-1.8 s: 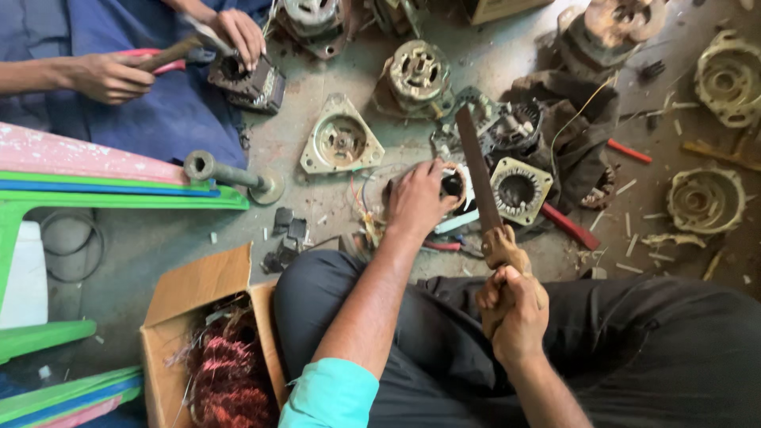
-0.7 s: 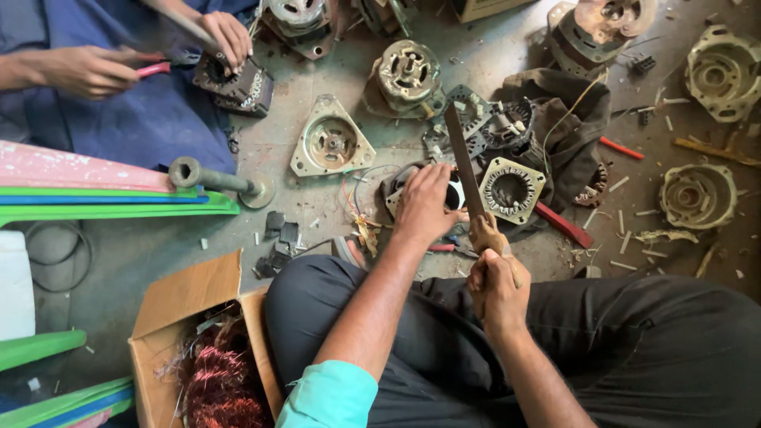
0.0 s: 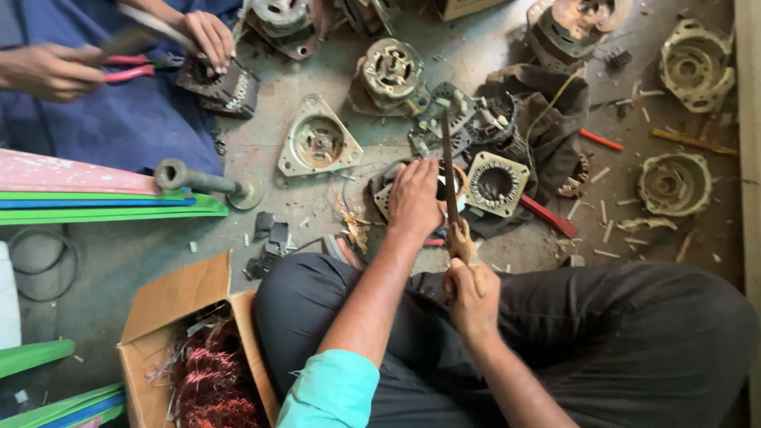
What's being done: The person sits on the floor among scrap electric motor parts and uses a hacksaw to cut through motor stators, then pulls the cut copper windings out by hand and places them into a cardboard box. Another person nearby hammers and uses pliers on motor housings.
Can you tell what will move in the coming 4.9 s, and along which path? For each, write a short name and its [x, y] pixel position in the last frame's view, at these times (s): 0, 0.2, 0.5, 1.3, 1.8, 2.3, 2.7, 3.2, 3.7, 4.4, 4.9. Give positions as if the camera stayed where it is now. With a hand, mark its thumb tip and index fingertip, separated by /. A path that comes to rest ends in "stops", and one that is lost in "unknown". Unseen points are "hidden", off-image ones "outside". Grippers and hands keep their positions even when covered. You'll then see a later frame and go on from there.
hand saw with wooden handle: [454, 216] [464, 225] [463, 232] [467, 226] [463, 222] [467, 238] [461, 229] [461, 212] [465, 226] [460, 235] [462, 229]
silver square stator with copper windings: [423, 194] [420, 195] [422, 195] [418, 191] [416, 193] [424, 189] [413, 182] stops
right hand: [463, 264]/[456, 272] [476, 279]/[467, 299] [474, 285]/[468, 256] [478, 286]/[471, 288] [477, 278]/[471, 300] [480, 289]/[474, 285] [471, 286]/[467, 264] [470, 270]/[467, 292] [473, 281]/[470, 296] [468, 292]/[464, 280] [469, 282]/[464, 272]

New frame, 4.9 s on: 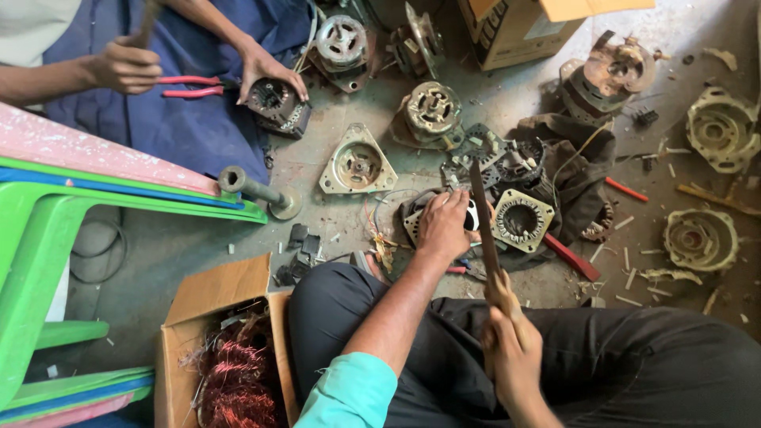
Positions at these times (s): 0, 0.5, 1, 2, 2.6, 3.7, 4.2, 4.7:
hand saw with wooden handle: [491, 263] [483, 259] [491, 267] [493, 267] [537, 265] [511, 284] [491, 236] [474, 232]
silver square stator with copper windings: [452, 220] [447, 220] [449, 220] [451, 221] [456, 227] [456, 245] [457, 243] [454, 233]
left hand: [475, 237]/[462, 190] [471, 235]/[460, 189] [471, 236]/[461, 191] [475, 236]/[463, 188] [491, 213]/[463, 203] [430, 239]/[431, 216] [443, 232]/[445, 224] [429, 231]/[443, 215]
right hand: [494, 313]/[490, 302] [487, 315]/[487, 313] [488, 322]/[486, 318] [495, 322]/[490, 330] [550, 321]/[541, 326] [532, 360]/[520, 353] [510, 299]/[506, 309] [484, 288]/[478, 278]

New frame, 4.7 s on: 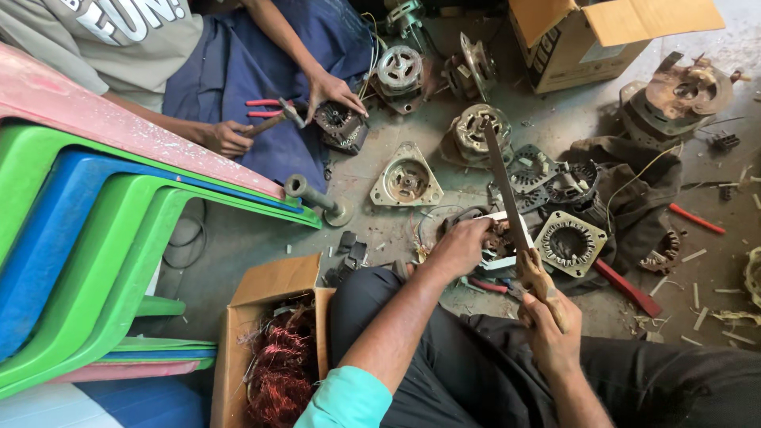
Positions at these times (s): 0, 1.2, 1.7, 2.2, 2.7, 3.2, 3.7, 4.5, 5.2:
hand saw with wooden handle: [520, 238] [524, 248] [523, 241] [525, 259] [537, 275] [535, 275] [541, 276] [535, 278] [539, 268]
left hand: [474, 236]/[489, 222] [492, 236]/[502, 220] [493, 233]/[500, 229] [491, 236]/[504, 229] [492, 245]/[511, 242] [491, 241]/[508, 231] [490, 242]/[511, 229] [491, 236]/[502, 221] [496, 255]/[508, 249]
right hand: [527, 296]/[522, 286] [533, 306]/[528, 306] [527, 293]/[524, 295] [529, 324]/[524, 317] [542, 334]/[536, 325] [544, 334]/[538, 345] [552, 336]/[546, 351] [547, 326]/[538, 305] [550, 299]/[546, 274]

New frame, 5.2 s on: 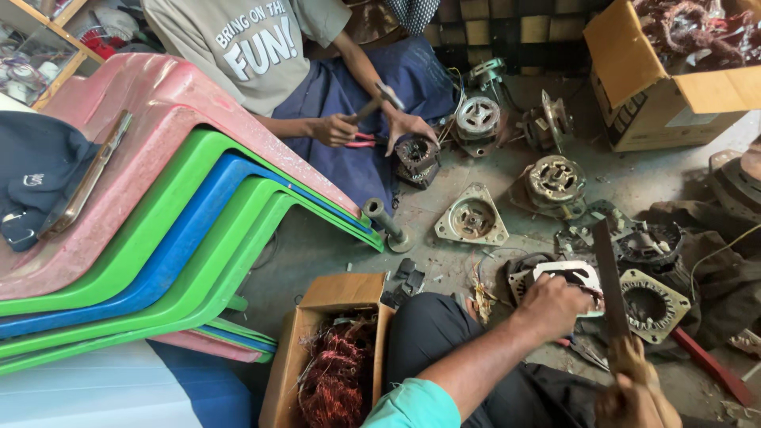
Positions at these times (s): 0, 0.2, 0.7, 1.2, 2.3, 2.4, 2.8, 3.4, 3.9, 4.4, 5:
hand saw with wooden handle: [617, 327] [629, 331] [631, 298] [610, 299] [614, 303] [612, 303] [603, 308] [604, 307] [606, 324] [611, 319] [610, 316]
silver square stator with copper windings: [567, 289] [574, 291] [581, 289] stops
left hand: [569, 306]/[583, 303] [574, 300]/[590, 292] [569, 280]/[580, 269] [567, 279]/[581, 272] [582, 286]/[588, 277] [580, 285]/[586, 277] [571, 283]/[581, 274] [567, 285]/[580, 280] [568, 286]/[582, 277] [576, 287]/[585, 282] [566, 288]/[582, 275]
right hand: [629, 362]/[625, 335] [647, 391]/[635, 374] [646, 358]/[641, 369] [625, 368]/[612, 358] [623, 362]/[617, 368] [623, 363]/[616, 350] [609, 368]/[603, 378] [608, 367]/[601, 355] [607, 384]/[601, 376] [611, 387]/[612, 364] [616, 378]/[610, 381]

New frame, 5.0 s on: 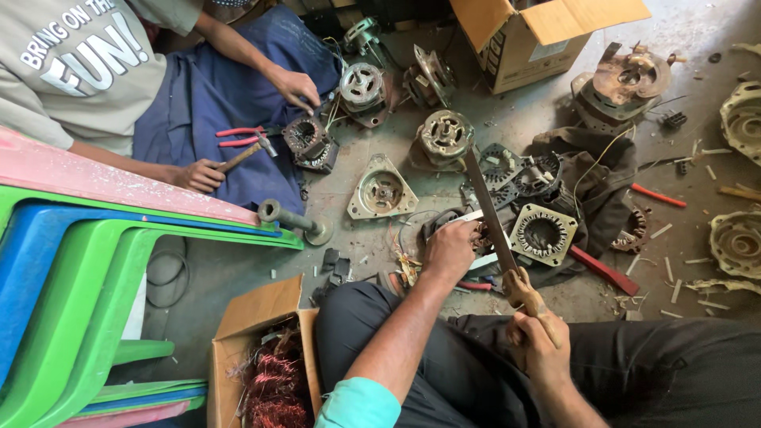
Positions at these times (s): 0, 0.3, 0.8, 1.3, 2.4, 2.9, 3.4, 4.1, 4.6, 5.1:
right hand: [520, 315]/[516, 319] [522, 317]/[515, 319] [526, 325]/[521, 300] [527, 318]/[523, 319] [530, 324]/[524, 322] [524, 310]/[520, 311] [525, 313]/[518, 307] [523, 315]/[514, 299] [524, 319]/[520, 322] [524, 315]/[518, 305]

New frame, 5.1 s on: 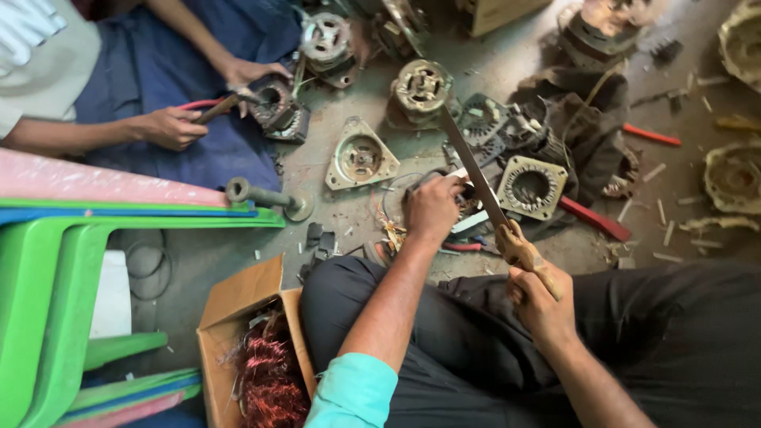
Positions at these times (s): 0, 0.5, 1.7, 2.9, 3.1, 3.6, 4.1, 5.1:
hand saw with wooden handle: [497, 215] [492, 178] [484, 217] [491, 233] [491, 225] [490, 227] [494, 237] [494, 229]
right hand: [515, 271]/[508, 261] [500, 229]/[499, 235] [493, 275]/[491, 260] [500, 290]/[497, 294] [505, 281]/[501, 290] [501, 284]/[497, 290] [504, 298]/[497, 290] [505, 284]/[499, 283]

